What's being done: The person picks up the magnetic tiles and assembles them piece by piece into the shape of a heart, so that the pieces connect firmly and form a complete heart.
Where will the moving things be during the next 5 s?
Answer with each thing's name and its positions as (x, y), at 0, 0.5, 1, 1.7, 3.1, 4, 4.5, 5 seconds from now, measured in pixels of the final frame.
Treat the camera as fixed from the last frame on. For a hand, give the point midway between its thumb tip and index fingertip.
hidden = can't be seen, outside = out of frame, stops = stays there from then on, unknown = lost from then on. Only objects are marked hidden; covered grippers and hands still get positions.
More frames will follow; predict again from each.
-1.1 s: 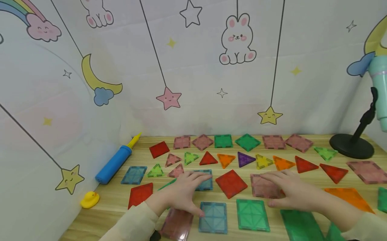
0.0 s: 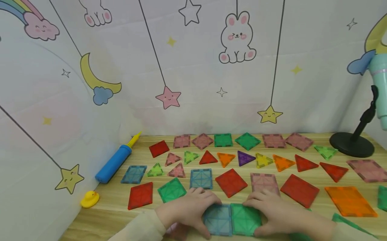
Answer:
light blue square tile: (201, 179) (202, 179) (207, 182) (214, 188) (214, 196) stops
red square tile: (231, 183) (230, 182) (232, 182) (237, 187) (239, 196) stops
pink square tile: (265, 183) (265, 183) (265, 183) (265, 183) (265, 183) (260, 186) (258, 187) (254, 189)
left hand: (214, 217) (204, 193) (206, 191) (212, 201) (209, 205) stops
right hand: (242, 217) (237, 193) (236, 189) (241, 200) (240, 204) unknown

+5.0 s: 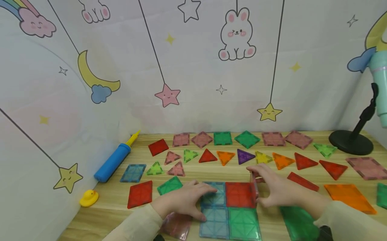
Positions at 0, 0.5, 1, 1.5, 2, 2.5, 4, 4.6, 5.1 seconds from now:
green square tile: (299, 223) (299, 223) (299, 223) (299, 223) (299, 223) (294, 225) (263, 219) stops
left hand: (209, 203) (212, 203) (212, 203) (212, 203) (211, 202) (225, 183) (243, 179) (220, 197) (221, 202)
right hand: (247, 182) (246, 183) (246, 184) (248, 181) (271, 202) (272, 218) (255, 204) (255, 191) (253, 192)

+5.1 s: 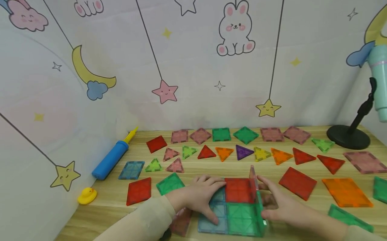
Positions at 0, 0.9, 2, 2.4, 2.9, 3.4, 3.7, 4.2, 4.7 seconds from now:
pink square tile: (181, 222) (181, 222) (186, 210) (199, 199) (199, 199) (199, 197) (201, 187) (201, 179) (219, 174)
left hand: (220, 198) (205, 194) (191, 207) (201, 190) (199, 191) (199, 190) (201, 182) (200, 170) (216, 164)

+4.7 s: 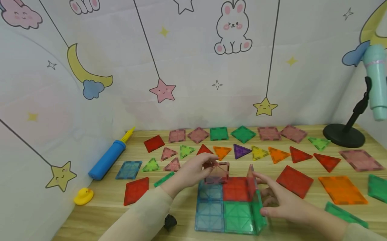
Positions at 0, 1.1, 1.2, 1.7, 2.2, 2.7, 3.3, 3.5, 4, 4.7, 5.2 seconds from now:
pink square tile: (216, 173) (235, 169) stops
green square tile: (164, 179) (164, 179) (164, 179) (174, 190) (174, 189) (183, 173) (207, 170) stops
red square tile: (136, 191) (136, 191) (136, 191) (136, 191) (136, 191) (136, 191) (136, 191) (136, 191) (136, 191) (142, 191) (175, 193)
left hand: (213, 163) (202, 168) (192, 172) (180, 187) (176, 190) (183, 169) (206, 163) (210, 164) (191, 162) (150, 190) (179, 189)

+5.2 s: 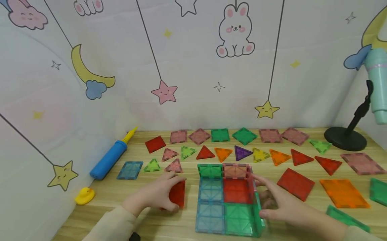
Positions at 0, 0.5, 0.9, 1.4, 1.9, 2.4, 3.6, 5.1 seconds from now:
red square tile: (177, 193) (194, 183) (197, 181) (195, 182) (195, 182) (197, 171) stops
red square tile: (296, 184) (296, 184) (296, 184) (291, 182) (290, 180) (269, 171) (241, 211) (244, 230)
green square tile: (347, 219) (347, 219) (347, 219) (347, 219) (347, 219) (347, 219) hidden (329, 219)
left hand: (180, 190) (191, 178) (195, 175) (196, 176) (196, 176) (208, 169) (225, 197) (223, 204)
right hand: (250, 187) (250, 187) (250, 186) (273, 179) (276, 177) (256, 166) (249, 194) (308, 204)

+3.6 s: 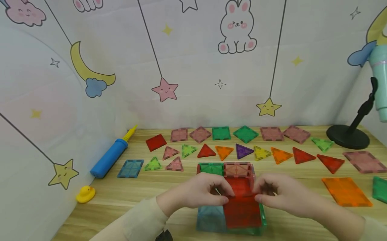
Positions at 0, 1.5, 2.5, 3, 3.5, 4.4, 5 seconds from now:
red square tile: (242, 211) (245, 229) stops
green square tile: hidden (331, 219) (291, 198) (272, 187) (237, 183) (223, 189) (197, 205)
left hand: (227, 196) (224, 203) (217, 193) (221, 185) (228, 181) (218, 183) (198, 197)
right hand: (251, 193) (310, 203) (275, 191) (255, 178) (230, 177) (232, 176) (247, 166)

